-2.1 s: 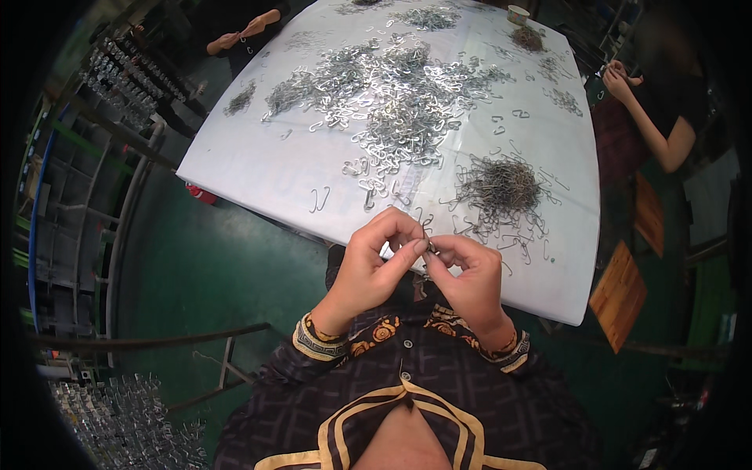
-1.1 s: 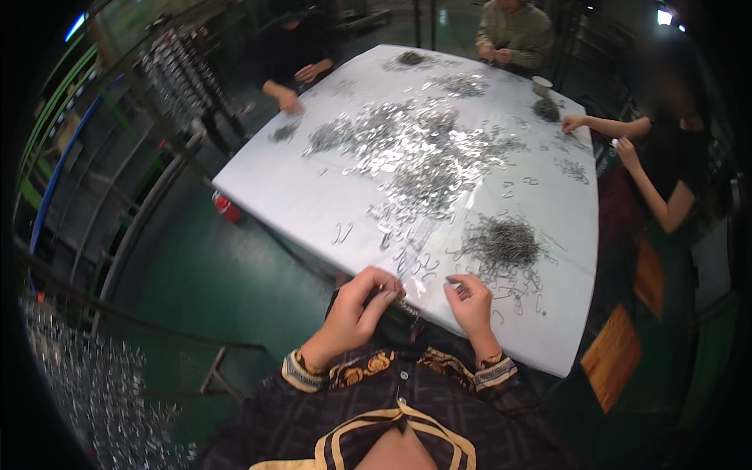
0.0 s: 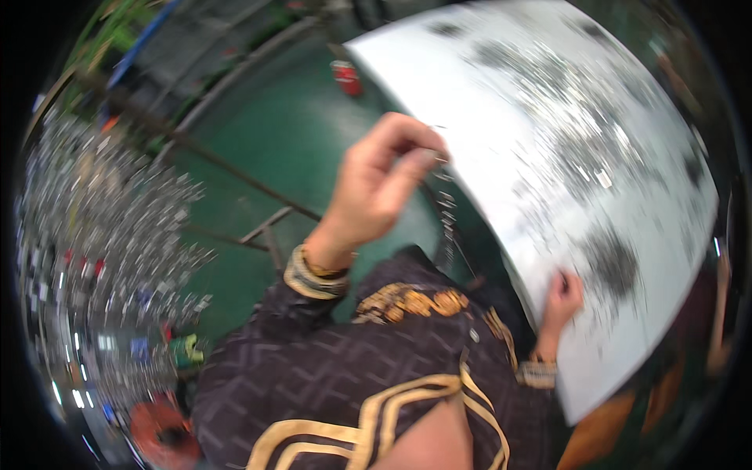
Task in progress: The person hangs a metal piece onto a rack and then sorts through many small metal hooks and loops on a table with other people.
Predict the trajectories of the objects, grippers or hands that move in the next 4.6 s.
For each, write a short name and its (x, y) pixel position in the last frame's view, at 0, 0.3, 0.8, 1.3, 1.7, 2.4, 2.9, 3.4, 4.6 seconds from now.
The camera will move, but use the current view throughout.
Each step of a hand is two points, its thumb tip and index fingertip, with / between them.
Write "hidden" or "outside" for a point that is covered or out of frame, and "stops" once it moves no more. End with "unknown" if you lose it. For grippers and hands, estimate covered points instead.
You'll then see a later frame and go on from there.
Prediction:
long chain of linked metal hooks: (448, 214) (342, 164) (158, 200) (156, 347) (136, 351) (111, 351) (109, 362) stops
left hand: (431, 154)/(440, 147) (244, 76)/(243, 67) unknown
right hand: (558, 276)/(560, 272) (564, 273)/(566, 273) (565, 271)/(562, 275) (566, 269)/(563, 277) (565, 268)/(564, 273) (567, 265)/(567, 272) (568, 265)/(571, 267) (572, 264)/(577, 264) (573, 264)/(577, 264)

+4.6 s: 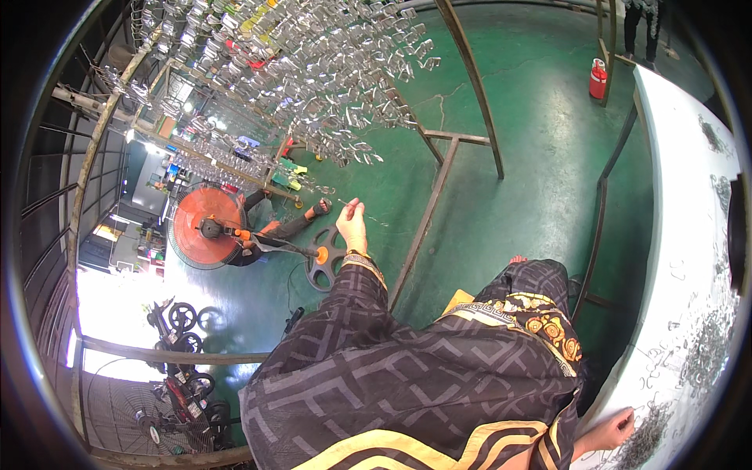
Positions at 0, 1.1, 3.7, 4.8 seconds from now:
left hand: (361, 206)/(357, 200) (364, 203)/(362, 201) (620, 359)/(627, 360) (611, 355)/(617, 358)

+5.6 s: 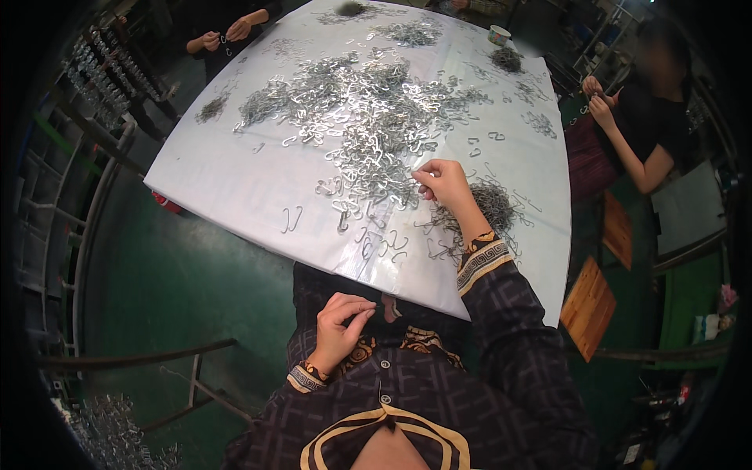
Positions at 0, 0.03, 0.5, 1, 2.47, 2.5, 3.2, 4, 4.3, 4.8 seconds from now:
short chain of linked metal hooks: hidden hidden hidden (389, 205) (383, 308) (386, 308) (389, 311) (381, 300) stops
thin wire hook: hidden hidden hidden hidden hidden hidden (425, 227) (376, 294) (374, 302) (376, 302)
left hand: (368, 312)/(370, 305) (368, 312)/(370, 305) (368, 312)/(370, 305) (366, 312)/(368, 305) (377, 308)/(380, 294) (374, 297)/(379, 284) (418, 257)/(416, 255) (369, 297)/(366, 295) (372, 312)/(371, 307) (369, 308)/(369, 303)
right hand: (416, 176)/(416, 176) (417, 178)/(417, 179) (406, 203)/(413, 195) (388, 212)/(395, 212) (391, 310)/(393, 306) (391, 310)/(393, 306) (393, 314)/(396, 310) (387, 308)/(389, 303) stops

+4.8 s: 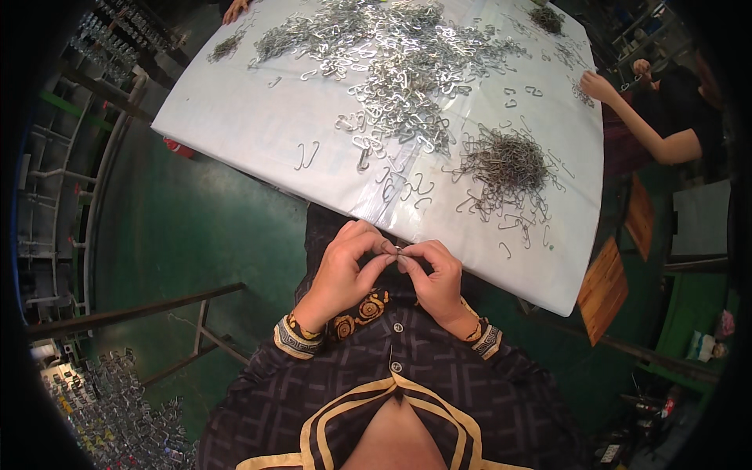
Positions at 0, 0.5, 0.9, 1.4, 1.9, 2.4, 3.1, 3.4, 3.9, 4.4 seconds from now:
short chain of linked metal hooks: (398, 251) (394, 255) (399, 260) (401, 259) (400, 246) (407, 252) (420, 264) (414, 254) (401, 252) (396, 261)
flat silver hook: hidden hidden (406, 170) (402, 182) (400, 237) hidden hidden hidden hidden hidden
thin wire hook: hidden hidden hidden hidden hidden hidden hidden (418, 213) (398, 244) hidden
left hand: (387, 257)/(387, 251) (385, 257)/(384, 253) (384, 260)/(382, 258) (392, 255)/(394, 248) (399, 258)/(397, 251) (395, 237)/(400, 225) (449, 207)/(448, 207) (414, 222)/(412, 220) (394, 245)/(391, 243) (386, 247)/(385, 245)
right hand: (402, 259)/(404, 255) (403, 254)/(406, 250) (404, 174)/(409, 167) (405, 186)/(409, 183) (406, 246)/(409, 241) (413, 261)/(418, 258) (426, 266)/(431, 263) (421, 260)/(426, 258) (408, 257)/(414, 255) (396, 170)/(398, 166)

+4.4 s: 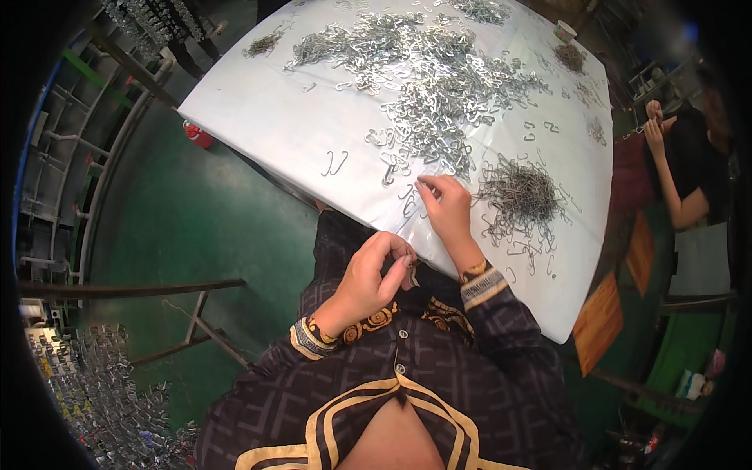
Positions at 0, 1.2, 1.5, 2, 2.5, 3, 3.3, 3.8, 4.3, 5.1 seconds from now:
short chain of linked metal hooks: (412, 273) (414, 252) (416, 265) (418, 264) (420, 264) (418, 262) (418, 263) (415, 262) (408, 263) (413, 253)
flat silver hook: (418, 180) (413, 244) hidden hidden hidden hidden hidden hidden hidden hidden
thin wire hook: hidden hidden hidden hidden (456, 197) (438, 202) (437, 198) (438, 198) (428, 190) (411, 235)
left hand: (404, 259)/(404, 257) (406, 262)/(404, 255) (411, 229)/(416, 223) (461, 200)/(459, 199) (450, 200)/(446, 200) (433, 205)/(428, 206) (432, 196)/(426, 196) (431, 194)/(427, 193) (425, 186)/(420, 183) (408, 242)/(404, 241)
right hand: (417, 189)/(420, 185) (421, 254)/(422, 248) (423, 272)/(425, 266) unknown

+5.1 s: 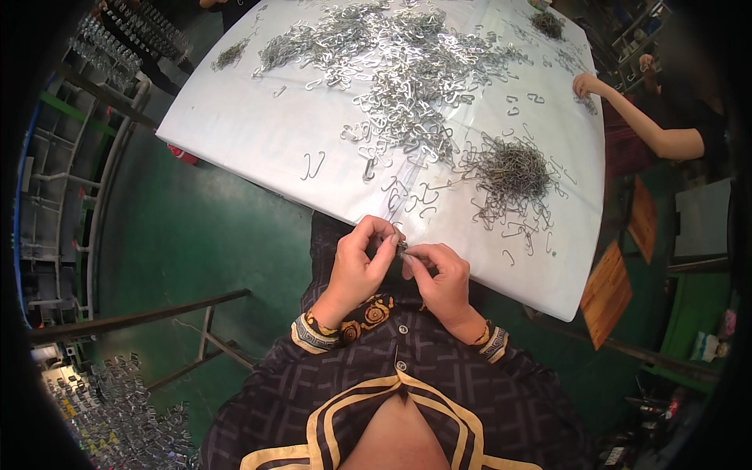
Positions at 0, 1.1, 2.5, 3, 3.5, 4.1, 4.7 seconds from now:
short chain of linked metal hooks: (402, 248) (397, 257) (408, 265) (411, 258) (404, 257) (402, 255) (392, 256)
flat silver hook: hidden hidden (414, 236) (413, 251) (408, 253) hidden hidden
left hand: (395, 238)/(391, 237) (381, 245)/(379, 243) (406, 256)/(404, 251) (404, 175)/(405, 172) (412, 165)/(412, 163) (394, 244)/(398, 242) (387, 248)/(390, 245)
right hand: (408, 260)/(411, 254) (407, 222)/(411, 217) (421, 241)/(422, 235) (420, 257)/(422, 253) (416, 257)/(419, 253) (412, 257)/(415, 253) (375, 190)/(383, 180)

